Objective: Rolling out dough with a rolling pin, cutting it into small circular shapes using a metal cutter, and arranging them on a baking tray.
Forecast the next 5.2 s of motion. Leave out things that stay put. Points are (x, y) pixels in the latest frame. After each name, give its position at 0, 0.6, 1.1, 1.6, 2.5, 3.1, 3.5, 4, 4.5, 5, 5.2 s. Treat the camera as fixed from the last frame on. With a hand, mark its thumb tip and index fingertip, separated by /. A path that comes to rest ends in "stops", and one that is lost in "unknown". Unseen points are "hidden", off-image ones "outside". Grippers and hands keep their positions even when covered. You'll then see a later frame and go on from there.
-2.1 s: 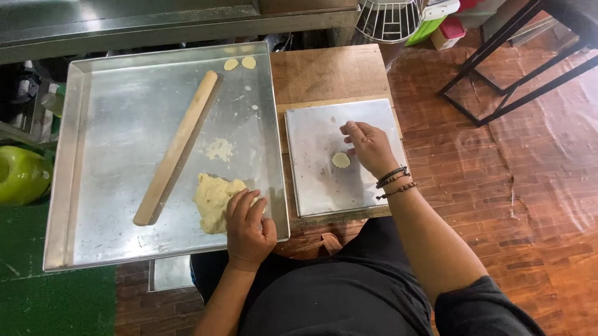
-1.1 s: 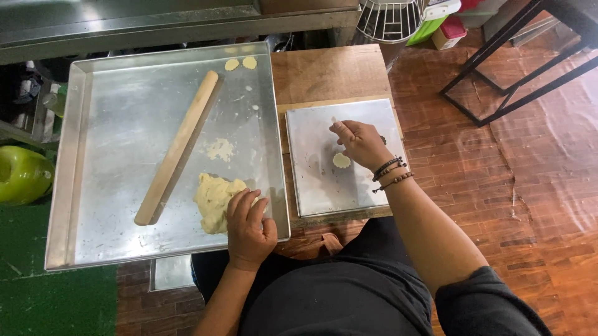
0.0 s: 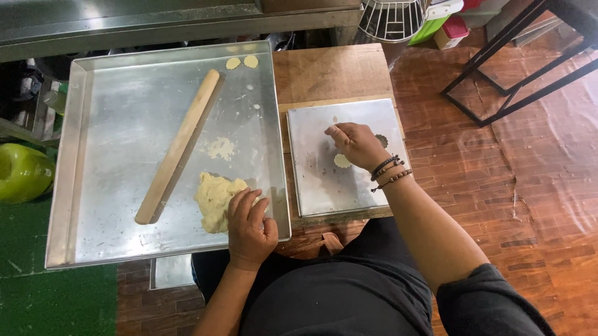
small scalloped dough disc: (342, 161) (340, 160) (341, 161) (339, 163) (310, 198) (294, 187) (293, 177) (258, 100) (264, 75) stops
left hand: (259, 219)/(267, 200) (260, 219)/(267, 200) (260, 219)/(267, 200) (259, 220)/(267, 200) (297, 207)/(289, 197) (294, 193)/(291, 189) (293, 181)/(290, 178) (252, 100)/(255, 106) (260, 71)/(264, 74) (253, 72)/(261, 72) (249, 73)/(254, 71)
right hand: (330, 126)/(328, 135) (344, 159)/(338, 146) (344, 163)/(335, 146) (345, 163)/(335, 148) (320, 200)/(316, 174) (299, 195)/(296, 165) (297, 183)/(298, 156) (319, 171)/(317, 161) (346, 186)/(342, 174) stops

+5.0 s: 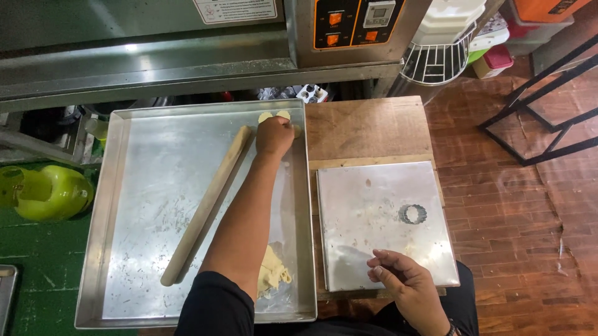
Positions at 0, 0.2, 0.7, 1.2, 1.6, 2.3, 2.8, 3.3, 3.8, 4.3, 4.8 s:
small scalloped dough disc: (264, 118) (264, 118) (264, 118) hidden hidden hidden hidden hidden (270, 116) (270, 115) (279, 118)
wooden rolling pin: (206, 205) (206, 205) (206, 205) (206, 205) (206, 205) (206, 205) (206, 205) (206, 205) (206, 205) (200, 199) (195, 197)
left hand: (285, 130)/(293, 127) (281, 130)/(285, 126) (283, 131)/(279, 115) (274, 127)/(271, 109) (277, 118)/(281, 120) (280, 114)/(280, 117) (284, 110)/(293, 112) (287, 111)/(289, 116) (267, 117)/(267, 116) (265, 120)/(266, 113) (274, 115)/(275, 115)

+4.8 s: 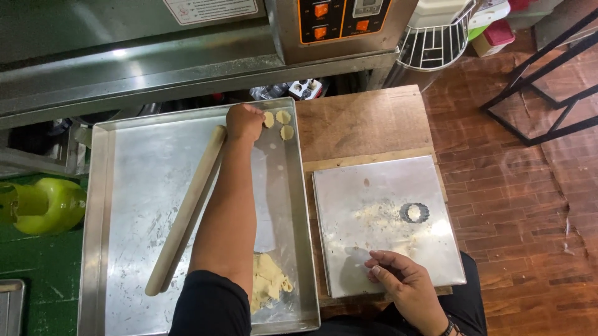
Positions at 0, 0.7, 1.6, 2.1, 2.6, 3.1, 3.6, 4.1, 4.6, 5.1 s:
small torn piece of dough: hidden hidden hidden hidden (278, 291) (281, 300) (287, 308) hidden hidden hidden
left hand: (262, 116)/(263, 117) (259, 119)/(263, 119) (262, 295)/(271, 279) (263, 296)/(272, 282) (266, 299)/(273, 281) (268, 296)/(277, 281) (274, 294)/(277, 281) (260, 330)/(265, 297) outside outside
right hand: (376, 269)/(370, 257) (366, 283)/(361, 273) (287, 283)/(282, 281) (282, 290)/(279, 282) (274, 298)/(275, 286) (280, 303)/(284, 292) (292, 307)/(294, 302) outside outside outside

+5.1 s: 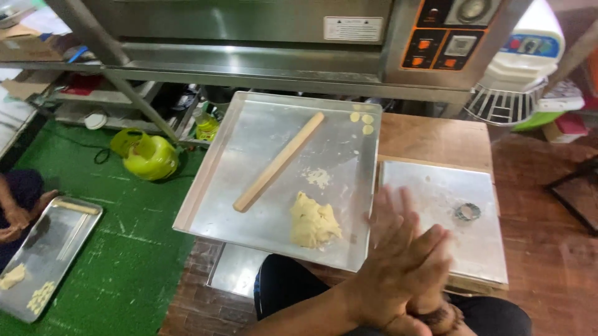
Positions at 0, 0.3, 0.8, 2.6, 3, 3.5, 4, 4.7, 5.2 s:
left hand: (405, 283)/(409, 211) (420, 324)/(442, 244) (419, 276)/(426, 201) (450, 291)/(460, 214) (435, 258)/(434, 203) (461, 318)/(481, 244) (452, 283)/(454, 221) (451, 275)/(452, 218) (464, 306)/(467, 235)
right hand: (428, 330)/(446, 257) (449, 253)/(405, 204) (446, 296)/(425, 223) (455, 239)/(404, 204) (392, 308)/(387, 249) (450, 264)/(412, 214) (454, 222)/(408, 191) (446, 245)/(420, 206) (482, 232)/(425, 198)

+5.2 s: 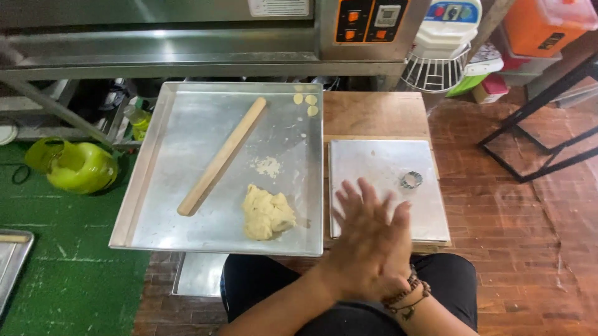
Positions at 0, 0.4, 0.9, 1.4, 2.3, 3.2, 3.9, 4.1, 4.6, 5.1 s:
left hand: (403, 280)/(401, 211) (395, 286)/(397, 216) (387, 257)/(383, 195) (402, 278)/(402, 208) (393, 252)/(388, 193) (391, 276)/(394, 208) (391, 273)/(391, 208) (394, 285)/(397, 213) (387, 264)/(383, 201) (397, 271)/(392, 205)
right hand: (417, 202)/(367, 176) (397, 200)/(347, 179) (396, 222)/(361, 180) (417, 200)/(364, 175) (402, 228)/(367, 194) (392, 217)/(359, 169) (397, 205)/(351, 172) (397, 195)/(348, 166) (401, 228)/(357, 194) (410, 204)/(363, 181)

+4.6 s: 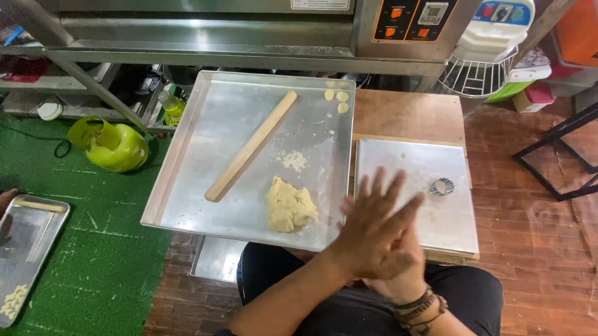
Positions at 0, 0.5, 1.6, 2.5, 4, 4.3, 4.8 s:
left hand: (418, 265)/(419, 201) (428, 274)/(428, 206) (423, 298)/(442, 223) (421, 263)/(417, 193) (432, 291)/(442, 219) (430, 277)/(435, 212) (427, 277)/(437, 212)
right hand: (431, 231)/(387, 193) (443, 207)/(395, 180) (407, 227)/(386, 196) (434, 215)/(379, 187) (396, 238)/(389, 193) (436, 206)/(384, 182) (430, 203)/(383, 181)

